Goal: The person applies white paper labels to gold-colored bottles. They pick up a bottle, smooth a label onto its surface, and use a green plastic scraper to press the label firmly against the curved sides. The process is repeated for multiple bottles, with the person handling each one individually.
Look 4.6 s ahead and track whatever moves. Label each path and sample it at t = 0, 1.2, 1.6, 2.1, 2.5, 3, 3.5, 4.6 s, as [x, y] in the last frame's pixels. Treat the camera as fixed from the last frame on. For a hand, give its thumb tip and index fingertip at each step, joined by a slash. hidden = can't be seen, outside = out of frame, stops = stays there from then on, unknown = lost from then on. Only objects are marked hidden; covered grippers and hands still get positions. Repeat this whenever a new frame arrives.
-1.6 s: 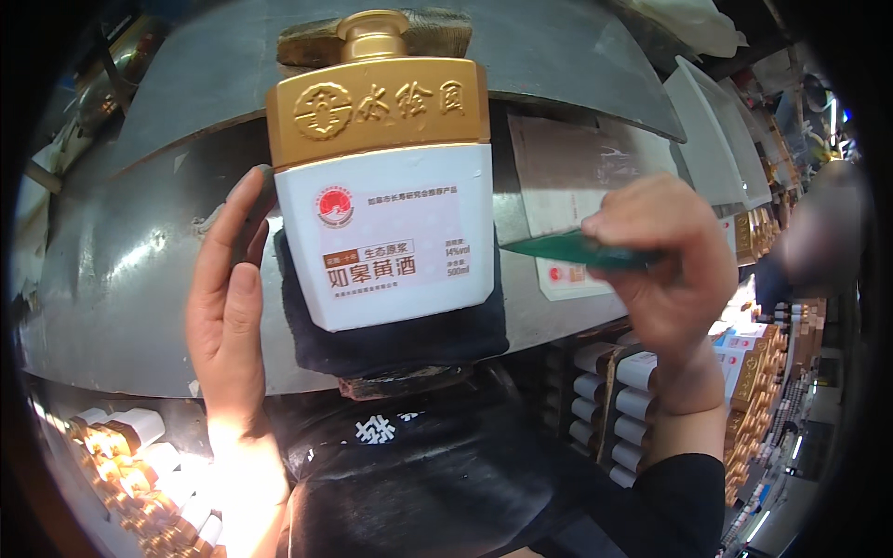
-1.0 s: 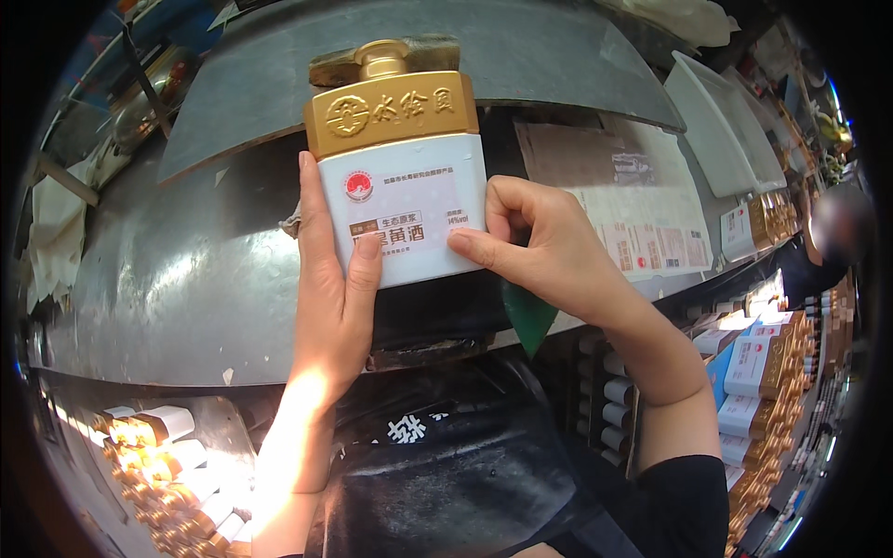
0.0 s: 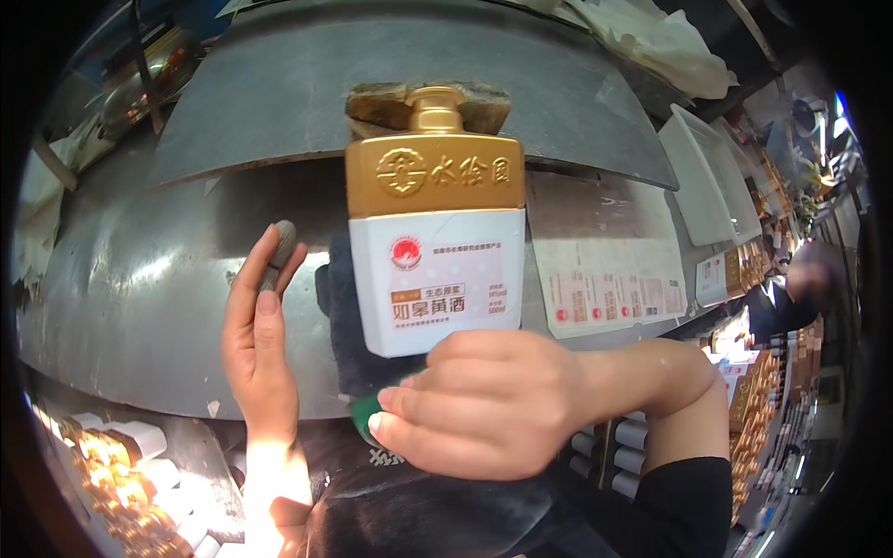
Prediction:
white and gold bottle: [437, 237] [415, 231] [415, 231] [415, 231] [399, 235] [389, 249] [401, 253] [421, 258]
green plastic scraper: [368, 416] [559, 400] [571, 381] [650, 308] [603, 349] [570, 259] [571, 225] [527, 216]
left hand: [262, 292]/[269, 235] [307, 340]/[289, 279] [308, 340]/[291, 278] [252, 312]/[242, 259] [239, 271]/[238, 225] [239, 272]/[231, 235] [257, 276]/[254, 241] [368, 116]/[343, 135]
right hand: [423, 355]/[404, 352] [580, 414]/[591, 423] [591, 409]/[599, 427] [663, 304]/[661, 299] [589, 305]/[579, 293] [561, 218]/[549, 198] [546, 186]/[555, 164] [451, 126]/[457, 135]

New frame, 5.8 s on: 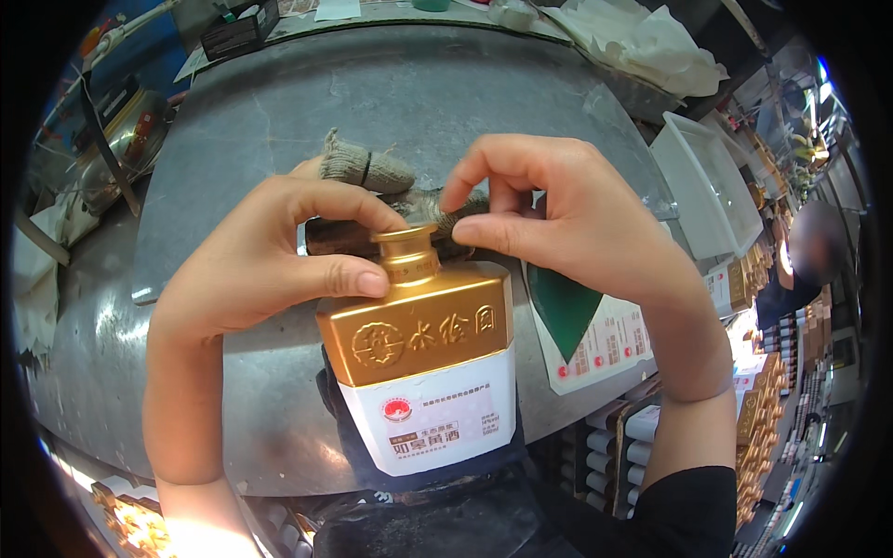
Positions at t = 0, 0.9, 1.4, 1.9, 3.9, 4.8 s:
white and gold bottle: [421, 363] [423, 359] [418, 356] [421, 341] hidden hidden
green plastic scraper: [562, 304] [612, 316] [610, 299] [534, 276] hidden [613, 287]
left hand: [395, 286]/[389, 242] [356, 324]/[356, 264] [346, 309]/[363, 268] [311, 300]/[342, 230] [250, 515]/[221, 519] outside
right hand: [470, 237]/[472, 218] [538, 217]/[533, 224] [533, 209]/[521, 209] [406, 262]/[419, 224] [662, 65]/[636, 58] [634, 273]/[613, 236]

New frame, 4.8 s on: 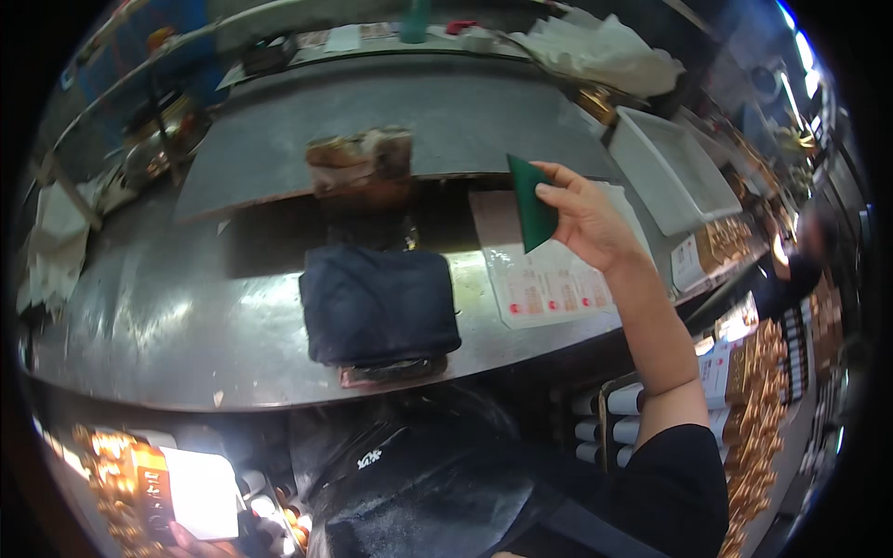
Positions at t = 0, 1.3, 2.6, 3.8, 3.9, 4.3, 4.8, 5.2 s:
white and gold bottle: [179, 495] [324, 264] [281, 282] [352, 228] [352, 250] [369, 232] stops
green plastic scraper: [532, 202] [593, 237] [665, 324] [474, 259] [444, 258] [460, 299] [449, 303] [455, 315]
label with barcode: hidden [649, 261] [643, 294] [394, 277] [366, 269] [384, 275] [370, 266] [369, 262]
left hand: [191, 489]/[158, 499] [279, 244]/[288, 239] [232, 235]/[233, 222] [391, 334]/[301, 210] [380, 316]/[302, 212] [357, 304]/[343, 237] [339, 227]/[295, 176] [360, 255]/[301, 187]
right hand: [542, 183]/[526, 165] [602, 226]/[599, 218] [651, 302]/[665, 303] [394, 245]/[387, 217] [367, 236]/[368, 224] [415, 244]/[436, 176] [400, 245]/[432, 176] [403, 263]/[431, 186]

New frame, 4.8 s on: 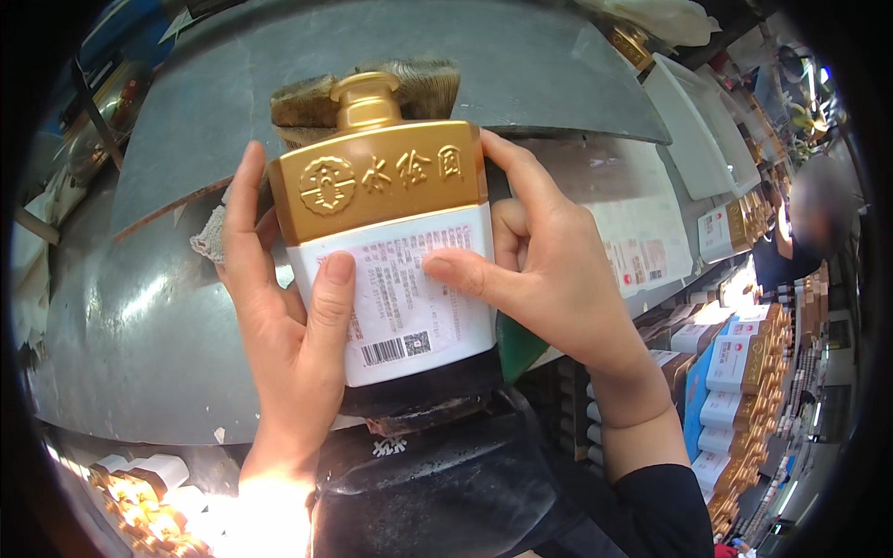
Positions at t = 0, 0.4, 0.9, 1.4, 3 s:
green plastic scraper: [519, 346] [523, 355] [527, 349] [402, 312] [403, 40]
label with barcode: [402, 297] [397, 288] [402, 294] [374, 299] [414, 294]
left hand: [349, 254]/[260, 163] [400, 314]/[273, 178] [378, 306]/[271, 185] [396, 355]/[270, 217] [397, 381]/[255, 257]
right hand: [443, 260]/[480, 144] [446, 283]/[477, 157] [455, 278]/[477, 161] [419, 227]/[407, 159] [296, 86]/[354, 120]

